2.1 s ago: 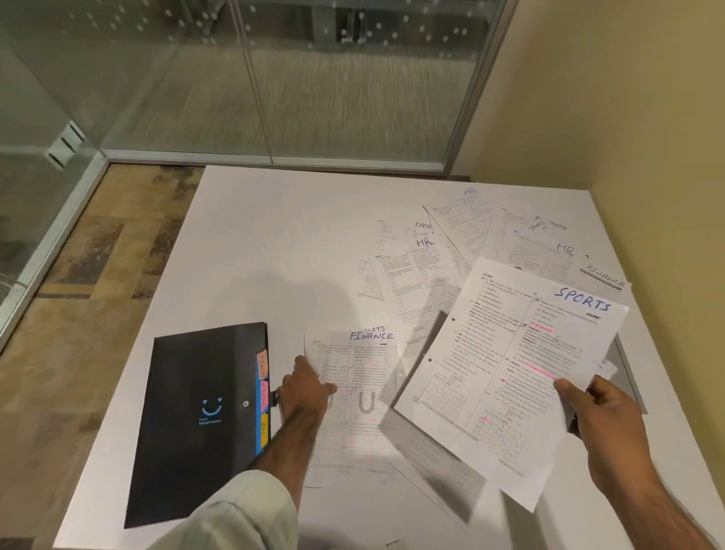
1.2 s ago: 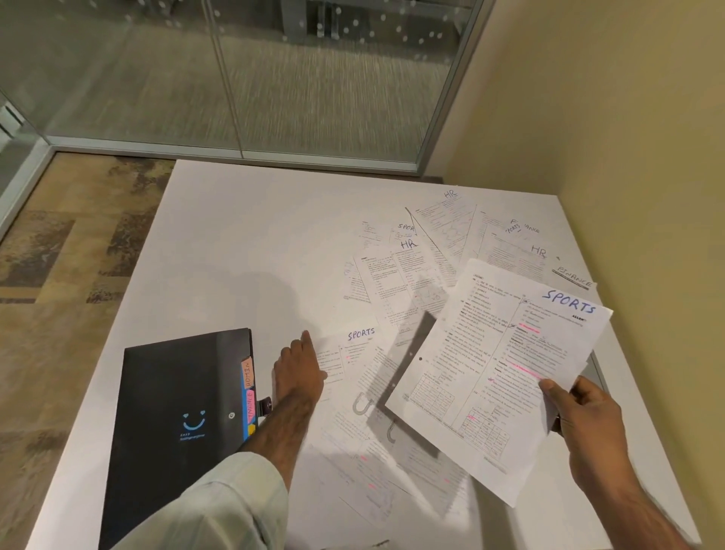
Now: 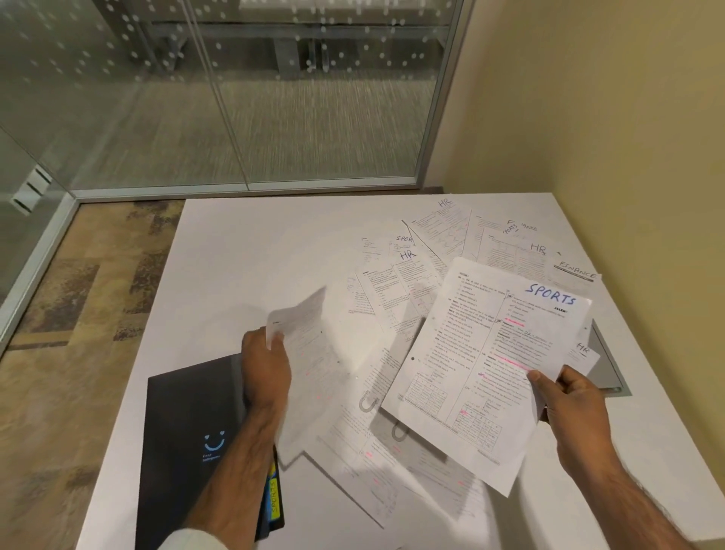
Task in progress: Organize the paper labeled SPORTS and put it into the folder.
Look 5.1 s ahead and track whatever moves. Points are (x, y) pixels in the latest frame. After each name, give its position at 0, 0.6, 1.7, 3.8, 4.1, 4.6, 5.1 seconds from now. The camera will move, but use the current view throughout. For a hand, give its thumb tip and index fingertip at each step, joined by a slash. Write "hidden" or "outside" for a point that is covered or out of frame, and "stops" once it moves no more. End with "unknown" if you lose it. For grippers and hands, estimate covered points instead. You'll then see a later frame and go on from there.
stack of SPORTS papers: (487, 366) (441, 385) (400, 381) hidden hidden hidden hidden
SPORTS sheet with margin notes: (308, 369) (334, 393) hidden hidden hidden hidden hidden
FINANCE sheet with dark header: (570, 284) (570, 284) (570, 284) (570, 284) (566, 285) (560, 286) (553, 288)
HR sheet with circle diagrams: (510, 256) (510, 256) (510, 256) (510, 256) (510, 256) (517, 265) (526, 276)
left hand: (276, 335)/(275, 335) (290, 300)/(291, 307) (356, 387)/(348, 375) unknown
right hand: (533, 374)/(529, 367) (459, 365)/(444, 349) (432, 389)/(435, 368) unknown

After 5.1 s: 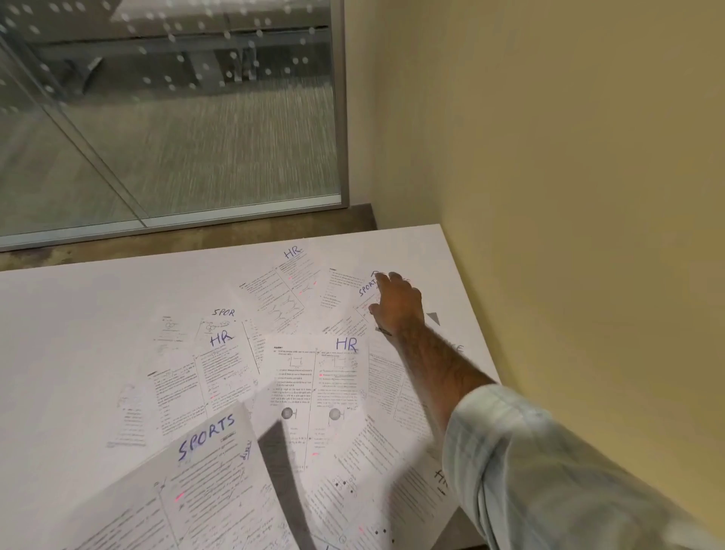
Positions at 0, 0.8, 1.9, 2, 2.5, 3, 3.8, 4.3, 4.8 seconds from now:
SPORTS sheet with pink highlight: hidden hidden (497, 299) (432, 414) outside outside hidden hidden hidden
SPORTS sheet with chemistry diagrams: (195, 329) (195, 329) (195, 329) (195, 329) (195, 329) (195, 329) (195, 329) (176, 345) (24, 436)
HR sheet with text columns: (204, 383) (204, 383) (204, 383) (204, 383) (204, 383) (204, 383) (204, 383) (204, 383) (80, 482)

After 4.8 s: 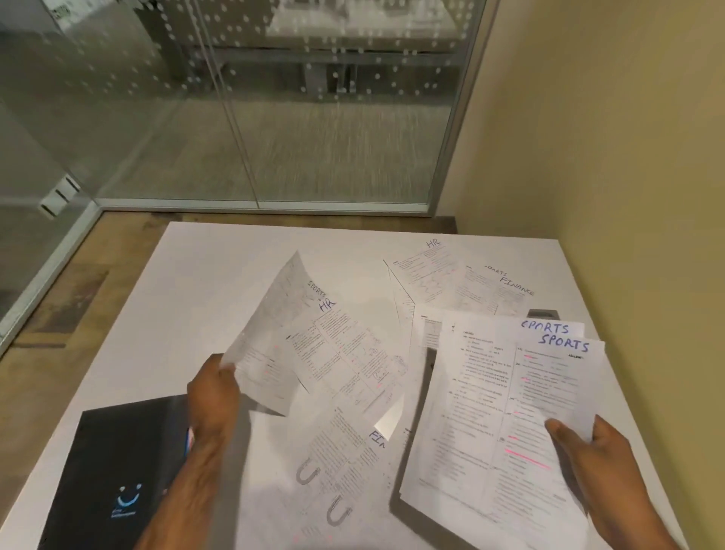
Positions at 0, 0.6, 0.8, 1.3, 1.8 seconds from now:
stack of SPORTS papers: (502, 429) (434, 417) (449, 432) (395, 447) (398, 439)
SPORTS sheet with chemistry diagrams: (275, 335) (290, 374) (352, 406) (358, 428) hidden
HR sheet with text columns: (346, 363) (302, 360) (283, 359) stops
left hand: (225, 369)/(234, 370) (211, 447)/(217, 438) (273, 470)/(278, 460) (306, 439)/(329, 431) (340, 461)/(357, 448)
right hand: (548, 422)/(547, 402) (475, 400)/(473, 382) (460, 408)/(454, 387) (461, 416)/(450, 391) (446, 437)/(454, 414)

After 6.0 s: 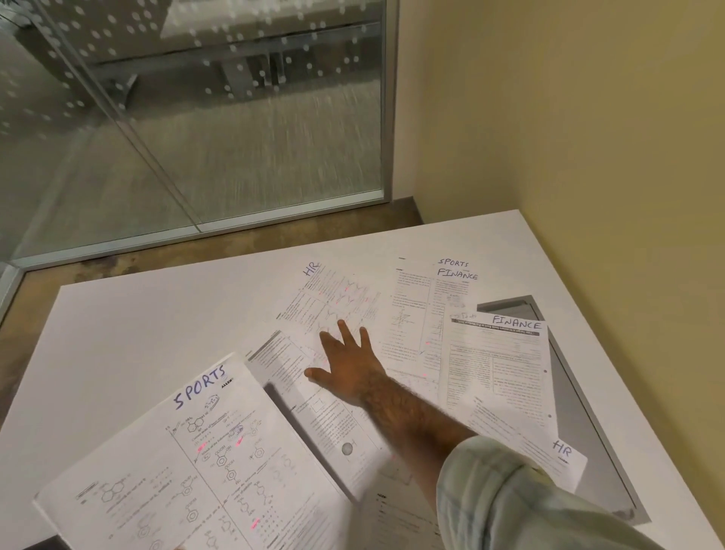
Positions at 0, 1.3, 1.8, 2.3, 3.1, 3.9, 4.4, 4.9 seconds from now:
SPORTS sheet with peak diagrams: (433, 266) hidden hidden hidden outside outside hidden hidden

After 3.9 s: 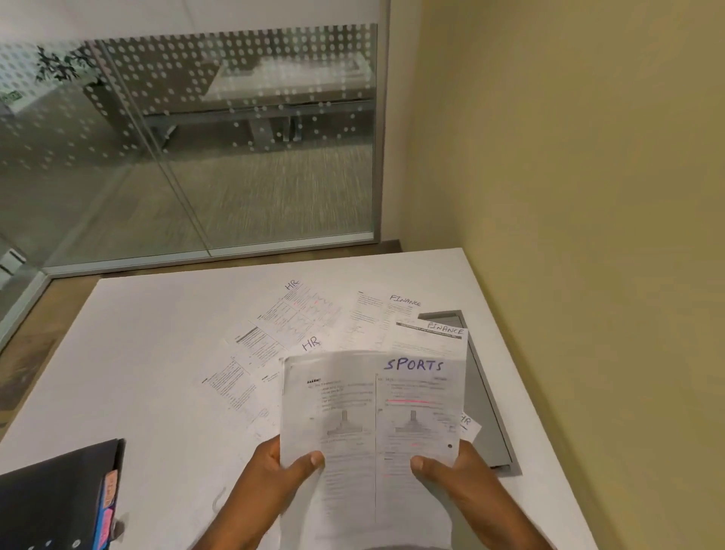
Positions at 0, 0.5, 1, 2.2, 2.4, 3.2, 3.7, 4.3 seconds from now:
stack of SPORTS papers: (372, 454) (401, 480) (401, 476) (399, 472) (384, 463) outside outside outside
black smiley folder: (51, 510) (51, 510) (51, 510) (51, 510) (51, 510) outside outside outside
left hand: (329, 451)/(331, 438) (346, 473)/(367, 471) (352, 481)/(366, 474) (356, 472)/(366, 468) (336, 446)/(340, 438) outside outside outside
right hand: (409, 466)/(409, 437) (436, 473)/(429, 465) (453, 489)/(440, 474) (443, 494)/(433, 497) (420, 475)/(412, 472) outside outside outside

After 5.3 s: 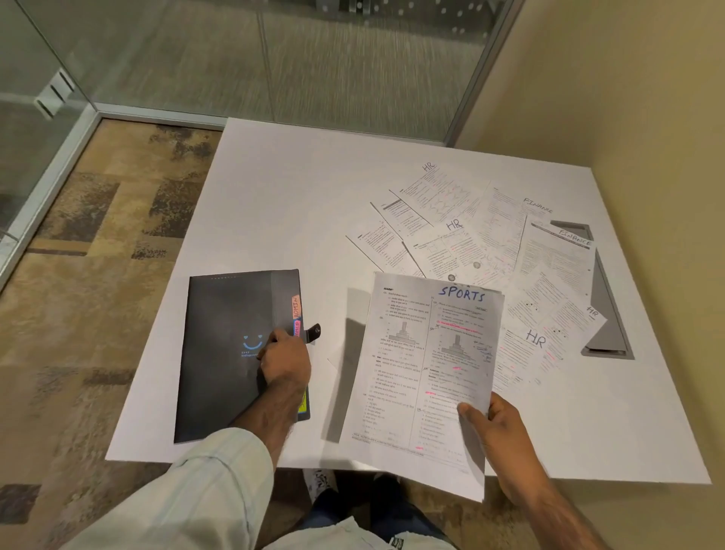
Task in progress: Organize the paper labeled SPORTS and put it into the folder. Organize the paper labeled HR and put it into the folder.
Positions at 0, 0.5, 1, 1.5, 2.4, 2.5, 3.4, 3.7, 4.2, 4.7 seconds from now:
stack of SPORTS papers: (423, 378) (356, 319) (302, 324) (283, 322) (280, 325) (277, 325) hidden hidden hidden hidden
black smiley folder: (241, 354) (243, 340) (237, 337) (242, 334) (248, 333) (246, 332) (255, 345) stops
left hand: (295, 361)/(283, 352) (281, 341)/(274, 351) (277, 330)/(268, 341) (285, 324)/(259, 322) (284, 318)/(261, 318) (281, 320)/(258, 318) (339, 349)/(325, 330) (382, 382)/(364, 343) (461, 361)/(429, 323) (513, 390)/(505, 342)
right hand: (460, 404)/(457, 394) (397, 345)/(390, 336) (319, 331)/(315, 335) (266, 326)/(268, 331) (273, 325)/(277, 334) (269, 328)/(275, 335) (421, 353)/(435, 349) (450, 370)/(463, 369) (536, 367)/(544, 355) (563, 360)/(564, 348)

